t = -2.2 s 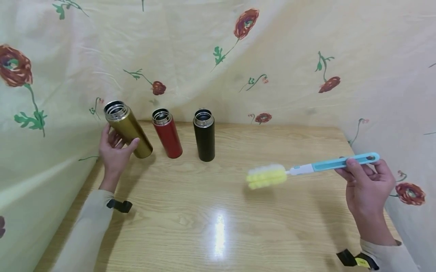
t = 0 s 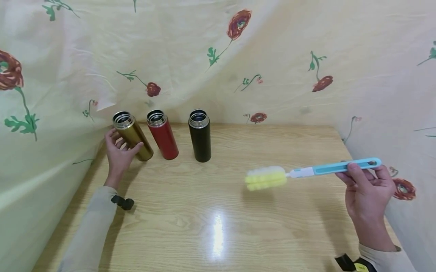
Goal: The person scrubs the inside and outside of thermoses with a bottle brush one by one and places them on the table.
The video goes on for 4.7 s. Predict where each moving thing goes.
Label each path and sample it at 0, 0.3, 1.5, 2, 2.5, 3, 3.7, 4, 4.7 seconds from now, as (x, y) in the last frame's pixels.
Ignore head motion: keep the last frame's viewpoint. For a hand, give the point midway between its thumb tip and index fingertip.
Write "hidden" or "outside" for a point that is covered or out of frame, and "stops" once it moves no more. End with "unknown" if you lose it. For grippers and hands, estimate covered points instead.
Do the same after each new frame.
red thermos: (163, 136) (163, 136) (163, 136) (163, 136) (163, 135) (166, 137) (163, 151) (165, 158) (187, 165)
bottle brush with blue handle and yellow sponge: (313, 171) (313, 171) (312, 169) (309, 170) (310, 172) (310, 171) (310, 171) (315, 165) (326, 132)
left hand: (137, 135) (136, 135) (162, 141) (169, 136) (170, 136) (172, 137) (168, 148) (170, 156) (190, 169)
right hand: (361, 163) (362, 163) (359, 162) (356, 163) (358, 164) (357, 164) (358, 162) (363, 156) (386, 119)

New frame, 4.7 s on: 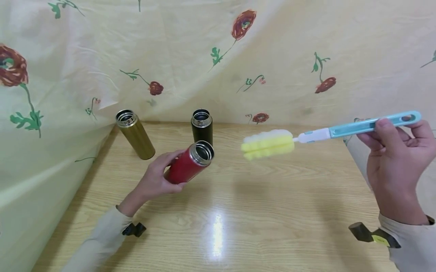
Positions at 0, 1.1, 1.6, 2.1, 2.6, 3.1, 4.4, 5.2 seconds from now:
red thermos: (189, 164) (205, 170) (206, 179) (209, 186) (211, 188) stops
bottle brush with blue handle and yellow sponge: (330, 133) (303, 129) (301, 130) (297, 132) (291, 133) (287, 138) (270, 149) (264, 154)
left hand: (192, 168) (209, 174) (213, 179) (217, 185) stops
right hand: (390, 122) (363, 110) (360, 108) (350, 106) (342, 108) (334, 111) (311, 125) (304, 131)

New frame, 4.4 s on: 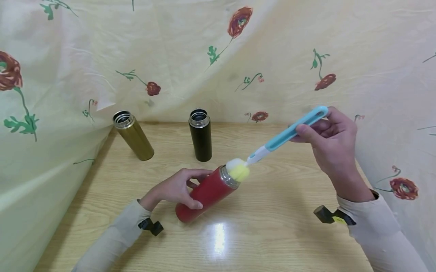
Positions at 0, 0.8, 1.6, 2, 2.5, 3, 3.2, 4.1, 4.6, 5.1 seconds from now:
red thermos: (208, 193) (208, 191) (210, 185) (213, 178) (212, 176) (211, 179) (210, 180) (208, 182) (204, 183) (203, 185)
bottle brush with blue handle and yellow sponge: (268, 149) (262, 154) (255, 154) (235, 162) (234, 162) (242, 158) (250, 152) (256, 152) (262, 149) (260, 151)
left hand: (216, 189) (217, 187) (218, 182) (219, 177) (218, 176) (217, 178) (216, 178) (215, 179) (213, 180) (212, 182)
right hand: (309, 124) (302, 131) (291, 135) (269, 146) (269, 146) (278, 138) (286, 133) (297, 131) (304, 130) (302, 131)

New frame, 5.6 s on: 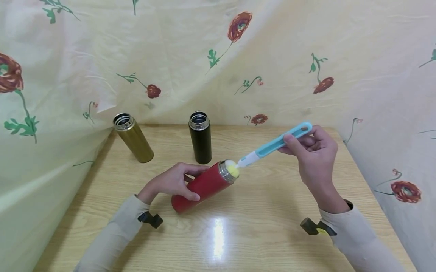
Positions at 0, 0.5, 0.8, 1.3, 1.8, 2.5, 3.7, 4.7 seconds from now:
red thermos: (205, 186) (209, 183) (213, 179) (212, 176) (209, 175) (207, 180) (212, 182) (211, 183)
bottle brush with blue handle and yellow sponge: (257, 154) (245, 161) (239, 164) (232, 168) (243, 162) (253, 160) (240, 169) (239, 170)
right hand: (296, 136) (282, 146) (275, 151) (270, 156) (283, 150) (295, 147) (281, 153) (278, 155)

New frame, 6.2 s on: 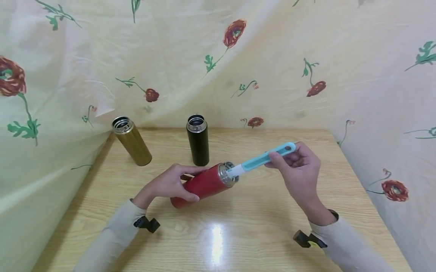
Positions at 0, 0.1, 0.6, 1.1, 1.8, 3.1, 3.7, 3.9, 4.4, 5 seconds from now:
bottle brush with blue handle and yellow sponge: (243, 168) (241, 168) (230, 172) (233, 172) (246, 166) (238, 167) (228, 173) (228, 173) (234, 170) (245, 162)
right hand: (282, 154) (279, 155) (263, 160) (271, 158) (284, 151) (272, 153) (260, 160) (260, 160) (267, 154) (282, 145)

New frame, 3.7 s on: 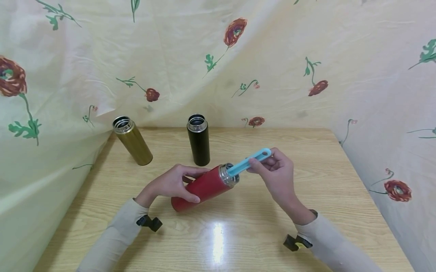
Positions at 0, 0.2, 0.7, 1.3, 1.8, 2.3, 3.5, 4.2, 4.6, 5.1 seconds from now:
red thermos: (206, 187) (206, 187) (205, 187) (204, 188) (203, 188) (202, 187) (199, 186) (198, 186) stops
bottle brush with blue handle and yellow sponge: (229, 173) (229, 173) (235, 170) (245, 162) (249, 162) (252, 161) (261, 157) (262, 157) (264, 155) (267, 154)
left hand: (213, 185) (213, 185) (213, 185) (211, 186) (211, 186) (209, 185) (206, 184) stops
right hand: (261, 160) (261, 160) (268, 154) (283, 145) (289, 143) (292, 143) (305, 138) (307, 139) (308, 138) (312, 137)

